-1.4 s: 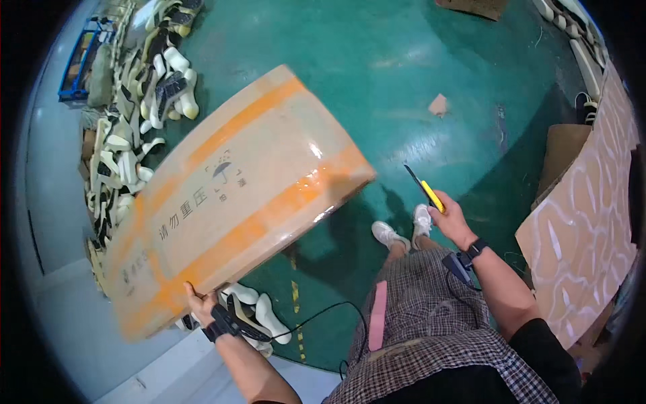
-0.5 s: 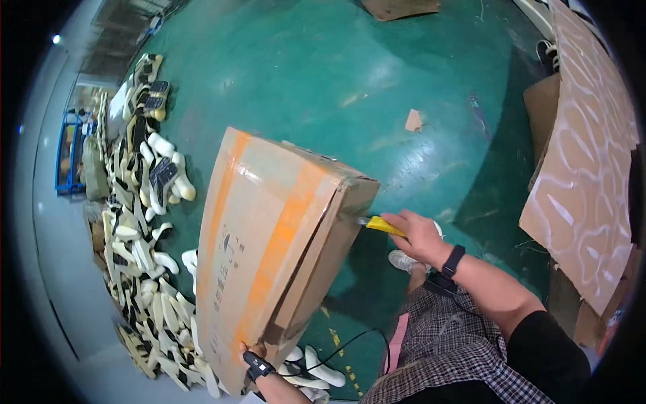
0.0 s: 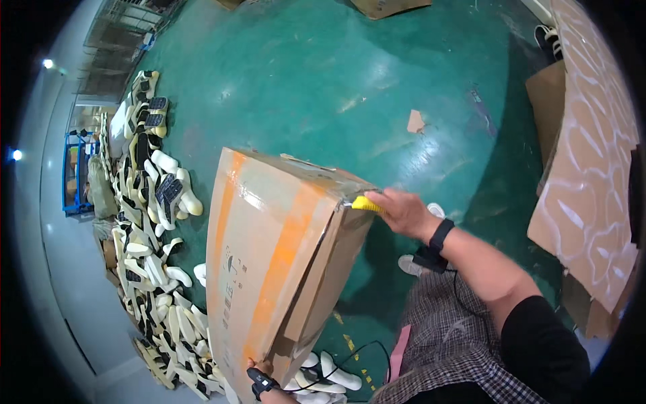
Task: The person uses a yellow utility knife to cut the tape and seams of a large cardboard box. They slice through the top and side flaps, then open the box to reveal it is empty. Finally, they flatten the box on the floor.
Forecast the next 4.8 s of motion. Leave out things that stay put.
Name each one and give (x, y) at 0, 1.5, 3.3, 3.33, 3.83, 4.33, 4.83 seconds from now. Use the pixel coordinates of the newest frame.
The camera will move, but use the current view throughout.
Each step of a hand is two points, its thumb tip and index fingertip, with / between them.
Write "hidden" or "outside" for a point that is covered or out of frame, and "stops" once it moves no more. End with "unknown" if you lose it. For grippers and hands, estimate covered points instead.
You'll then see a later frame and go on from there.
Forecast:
large cardboard box with orange tape: (283, 258) (285, 225) (279, 234) (279, 234) (287, 243) (247, 239) (263, 228)
yellow utility knife: (367, 204) (364, 189) (292, 156) (296, 155) (383, 222) (416, 248) (429, 269)
left hand: (249, 351)/(257, 345) (260, 293)/(265, 288) (290, 299)/(296, 295) (290, 301)/(295, 296) (275, 305)/(282, 305) (122, 236)/(128, 232) (156, 179)/(135, 183)
right hand: (390, 208)/(377, 192) (383, 190)/(367, 172) (289, 156)/(286, 157) (294, 158)/(289, 158) (391, 228)/(374, 216) (424, 265)/(411, 241) (436, 285)/(427, 260)

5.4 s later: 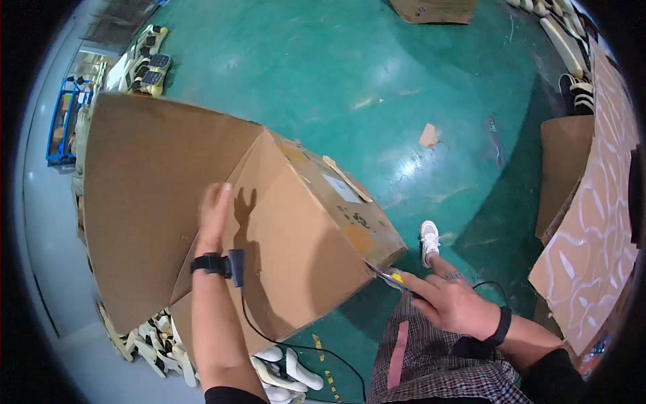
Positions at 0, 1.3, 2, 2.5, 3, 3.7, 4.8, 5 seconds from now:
large cardboard box with orange tape: (252, 227) (269, 253) (261, 258) (270, 264) (274, 256) (286, 246) (350, 250) (352, 261)
yellow utility knife: (400, 282) (349, 251) (370, 249) (424, 247) (407, 256) (422, 269) (431, 242) (427, 257)
left hand: (228, 184)/(220, 184) (126, 256)/(134, 275) (89, 278)/(99, 266) (84, 276)/(83, 260) (76, 281)/(62, 269) (82, 187)/(88, 169) (398, 199)/(403, 180) (401, 227)/(399, 205)
right hand: (418, 305)/(407, 276) (369, 259)/(363, 246) (391, 260)/(386, 248) (433, 256)/(432, 248) (409, 267)/(405, 255) (425, 282)/(419, 268) (430, 250)/(432, 253) (428, 266)/(429, 265)

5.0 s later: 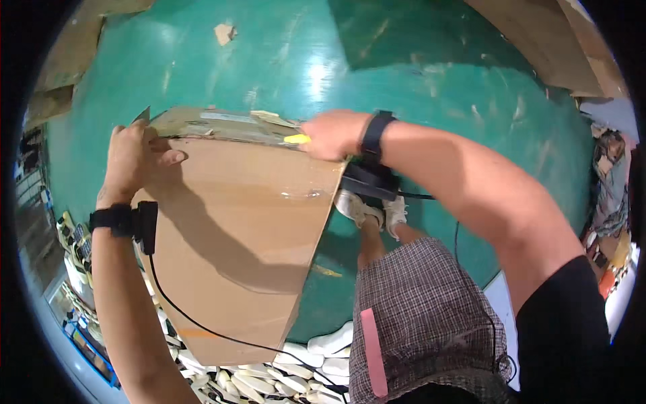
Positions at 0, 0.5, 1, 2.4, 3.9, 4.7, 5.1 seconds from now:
large cardboard box with orange tape: (237, 227) (233, 229) (218, 261) (231, 307) (251, 300) stops
yellow utility knife: (297, 139) (391, 161) (410, 184) outside (250, 333) (333, 321) (320, 325)
left hand: (178, 159)/(153, 143) (168, 229)/(128, 224) unknown
right hand: (306, 149)/(318, 144) (402, 170)/(407, 168) (407, 201)/(416, 197) outside (266, 336)/(264, 331) (356, 324)/(350, 309) (338, 327)/(333, 314)

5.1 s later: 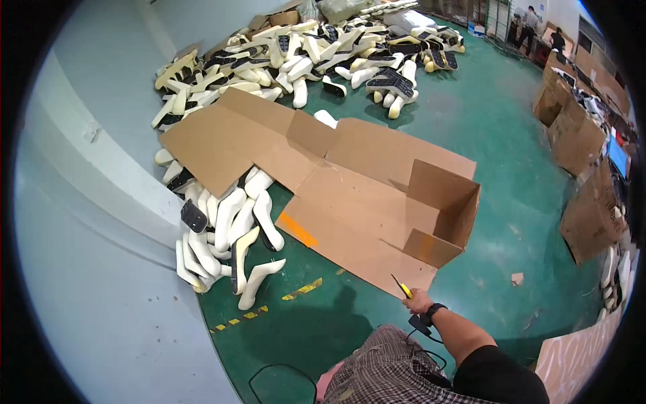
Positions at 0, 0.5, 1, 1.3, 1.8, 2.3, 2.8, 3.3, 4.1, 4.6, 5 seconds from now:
yellow utility knife: (406, 291) (428, 301) (357, 296) (321, 314) (225, 403) outside outside outside outside (380, 387) (411, 282)
right hand: (404, 302)/(409, 301) (425, 313)/(429, 311) (357, 306)/(363, 301) (326, 322)/(327, 317) outside outside outside outside outside (366, 390)/(371, 392) (400, 285)/(408, 285)

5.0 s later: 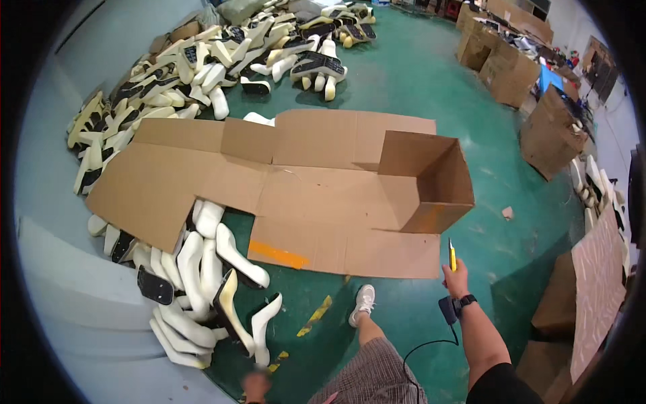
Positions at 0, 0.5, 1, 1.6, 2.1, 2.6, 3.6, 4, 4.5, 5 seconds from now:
large cardboard box with orange tape: (308, 192) (319, 197) (333, 187) (333, 187) (305, 209) (300, 203) (288, 169) (299, 159) (310, 155) (307, 153)
yellow utility knife: (452, 259) (440, 209) (432, 256) (417, 312) (403, 292) (392, 279) (257, 159) (249, 170) (262, 143) (259, 149)
left hand: (260, 377)/(261, 376) (294, 346)/(293, 349) (302, 276)/(299, 279) (261, 261)/(257, 263) (267, 233)/(257, 236) (267, 228)/(263, 233) (258, 186)/(255, 190) (261, 188)/(258, 193) (262, 178)/(259, 183) (261, 184)/(259, 188)
right hand: (443, 267)/(449, 263) (440, 216)/(441, 215) (539, 191)/(543, 188) (412, 321)/(416, 319) (397, 299)/(401, 298) (388, 286)/(390, 283) (264, 154)/(261, 152) (253, 163)/(253, 161) (263, 141)/(261, 137) (259, 143)/(258, 140)

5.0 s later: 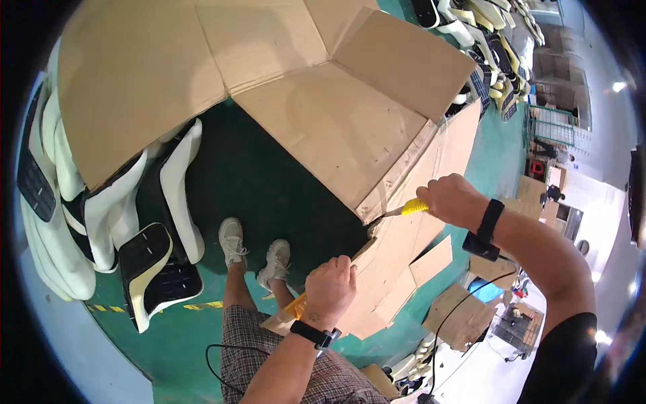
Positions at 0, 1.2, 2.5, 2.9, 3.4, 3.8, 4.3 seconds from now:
large cardboard box with orange tape: (394, 182) (408, 207) (415, 219) (410, 236) (417, 233) (419, 247) (427, 271)
yellow utility knife: (412, 207) (432, 173) (434, 153) (434, 151) (463, 140) (438, 168) (464, 207)
left hand: (355, 269)/(346, 271) (357, 283)/(349, 287) (323, 307)/(313, 311) (320, 306)/(312, 308) (317, 310)/(309, 314) (336, 330)/(324, 332) (393, 380)/(388, 379)
right hand: (425, 208)/(431, 199) (435, 182)/(442, 166) (443, 157)/(449, 144) (433, 168)/(440, 155) (466, 137)/(476, 127) (449, 169)/(457, 157) (459, 216)/(476, 214)

